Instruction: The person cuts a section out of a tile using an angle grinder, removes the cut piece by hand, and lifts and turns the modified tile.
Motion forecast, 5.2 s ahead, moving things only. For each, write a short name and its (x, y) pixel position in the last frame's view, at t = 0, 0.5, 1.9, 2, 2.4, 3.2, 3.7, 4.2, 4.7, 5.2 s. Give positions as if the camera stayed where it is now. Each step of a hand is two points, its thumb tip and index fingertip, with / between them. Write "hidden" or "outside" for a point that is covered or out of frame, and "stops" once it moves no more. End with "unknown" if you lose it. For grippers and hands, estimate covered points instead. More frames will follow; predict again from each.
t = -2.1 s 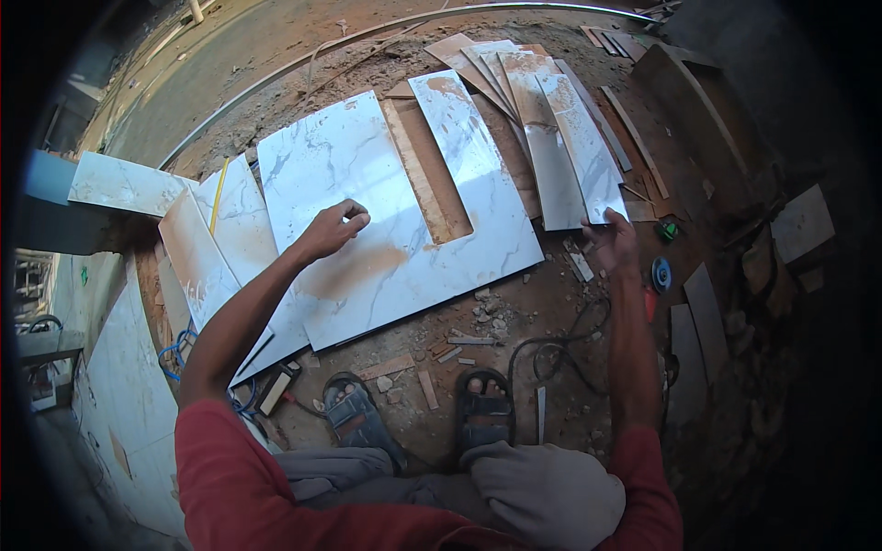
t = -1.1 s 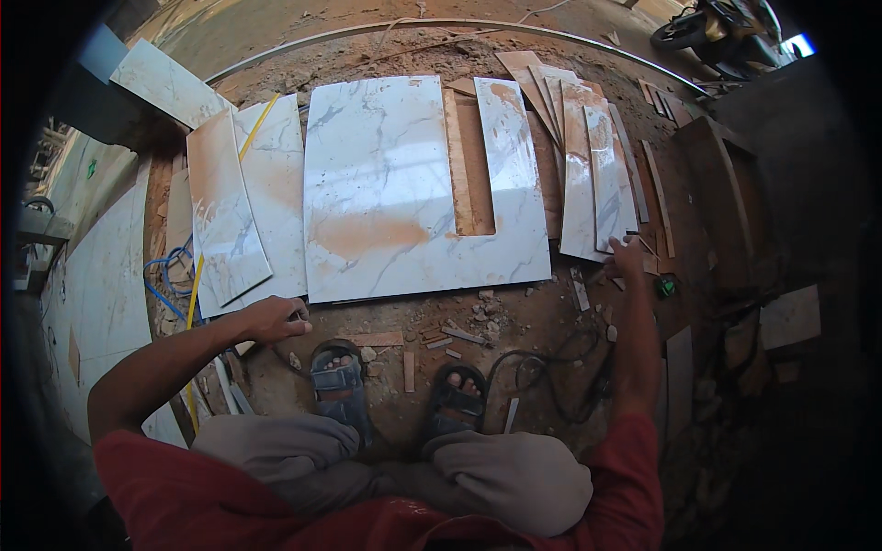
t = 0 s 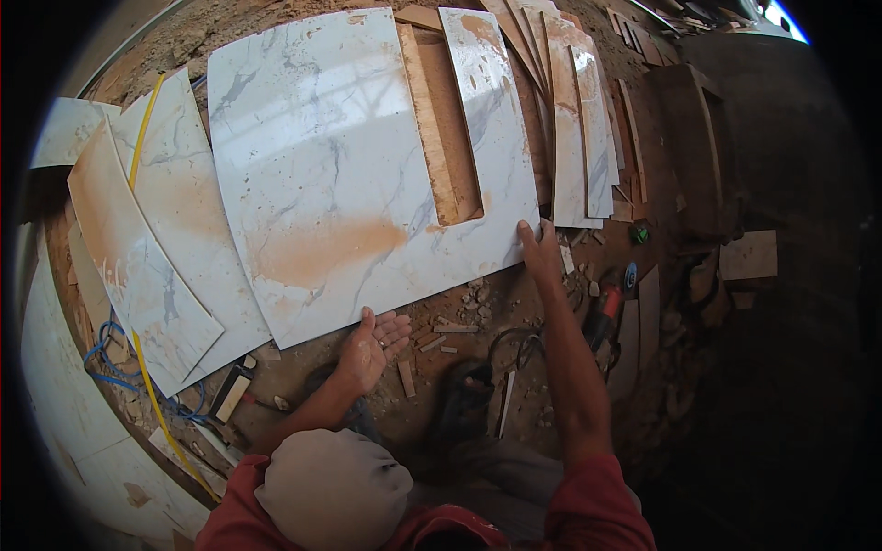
large marble-pattern tile with slot: (375, 165) (375, 164) (380, 164) (376, 161) (404, 128) (441, 51) outside outside (267, 141) (152, 337)
left hand: (364, 307)/(393, 314) (346, 311)/(373, 320) (276, 329)/(271, 324) (274, 329)/(269, 322) (315, 319)/(316, 312) (374, 281)/(391, 293) (170, 207)/(192, 193) unknown
right hand: (523, 222)/(540, 221) (517, 233)/(523, 242) (505, 269)/(507, 246) (509, 271)/(509, 245) (586, 229)/(590, 198) (672, 178)/(699, 107) unknown

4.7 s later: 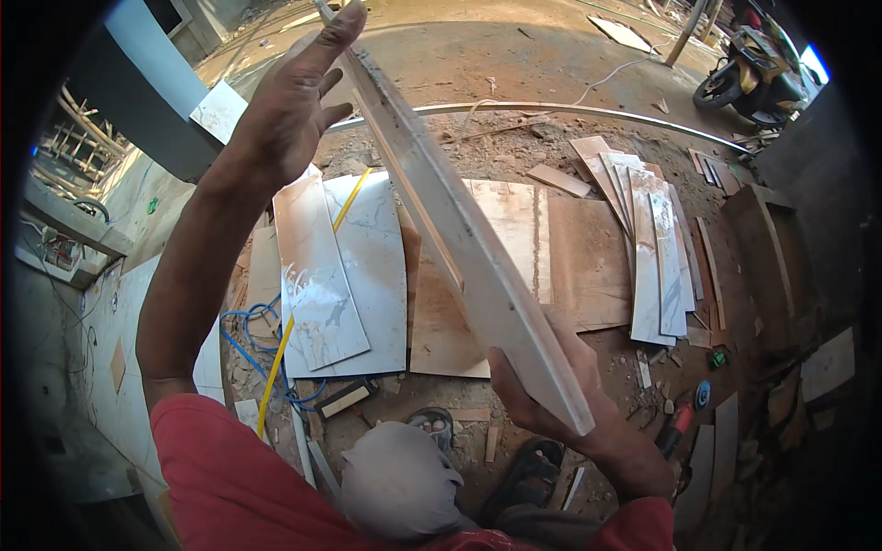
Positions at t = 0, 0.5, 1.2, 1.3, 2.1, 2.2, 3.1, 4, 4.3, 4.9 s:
large marble-pattern tile with slot: (462, 234) (336, 321) (332, 333) (349, 338) (514, 250) stops
left hand: (360, 26)/(353, 19) (256, 165)/(277, 172) (229, 217)/(243, 200) (232, 228)/(249, 209) (418, 197)/(424, 176) (421, 201)/(426, 180) (414, 205)/(413, 203) (411, 199)/(408, 200) (412, 206)/(402, 204) (436, 355)/(411, 296)
right hand: (499, 366)/(508, 296) (456, 380)/(459, 333) (473, 340)/(449, 335) (490, 337)/(468, 328) (597, 315)/(589, 302) (599, 315)/(590, 303) (590, 327)/(597, 341) (610, 292)/(616, 305) (608, 290)/(616, 300) (615, 281)/(624, 295)

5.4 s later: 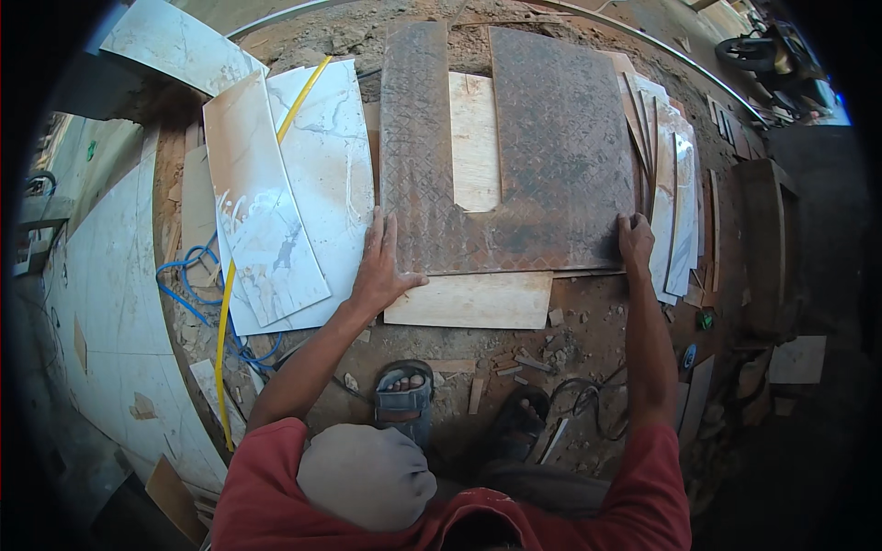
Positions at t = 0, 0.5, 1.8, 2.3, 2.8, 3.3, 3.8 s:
large marble-pattern tile with slot: (510, 152) (531, 168) (511, 149) stops
red angle grinder: (684, 379) (684, 379) (616, 326) (491, 289) (476, 315) (491, 307) (477, 294)
right hand: (626, 215)/(633, 222) (591, 427)/(600, 413) (598, 393)/(606, 345) (464, 354)/(477, 305) (443, 368)/(468, 325) (450, 361)/(480, 313) (446, 345)/(475, 299)

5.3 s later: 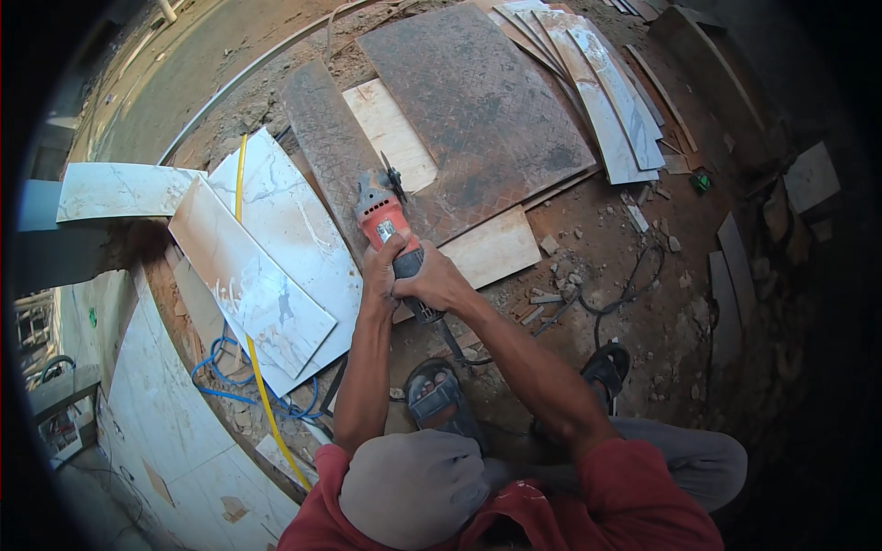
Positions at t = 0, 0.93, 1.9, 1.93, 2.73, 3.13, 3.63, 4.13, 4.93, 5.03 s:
red angle grinder: (390, 231) (390, 234) (415, 217) (416, 215) (428, 210) stops
left hand: (403, 232)/(402, 231) (404, 234)/(404, 233) (427, 216)/(426, 215) (433, 213)/(431, 212) (442, 207)/(443, 210) (441, 204)/(440, 208) (439, 207)/(441, 211) (433, 209)/(436, 210) (440, 211)/(440, 214) (441, 209)/(441, 212)
right hand: (399, 291)/(415, 250) (397, 292)/(414, 257) (422, 274)/(434, 238) (427, 271)/(437, 236) (442, 266)/(451, 229) (440, 264)/(452, 234) (440, 265)/(452, 236) (432, 267)/(446, 233) (438, 269)/(448, 238) (440, 269)/(450, 236)

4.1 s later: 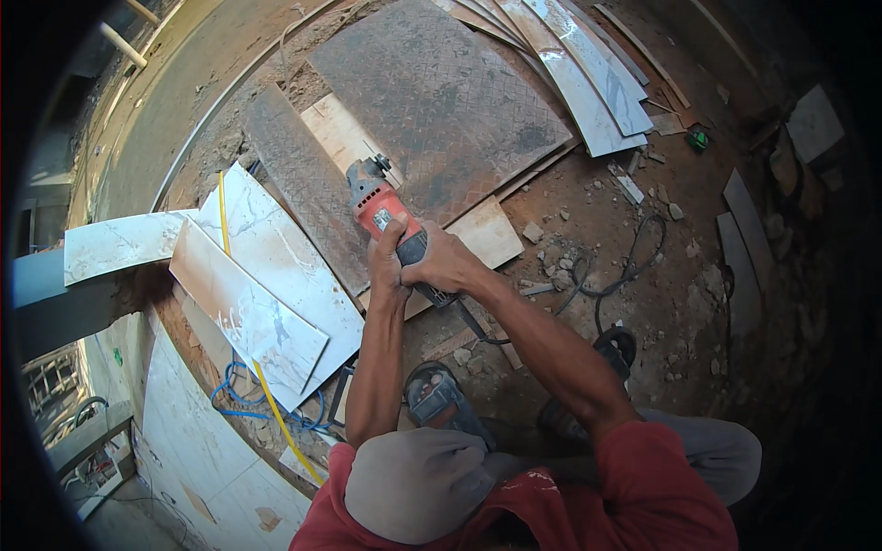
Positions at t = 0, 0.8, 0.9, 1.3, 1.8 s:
right hand: (402, 277)/(419, 238) (409, 278)/(421, 243) (411, 277)/(424, 240) (416, 277)/(429, 237) (434, 283)/(432, 233)

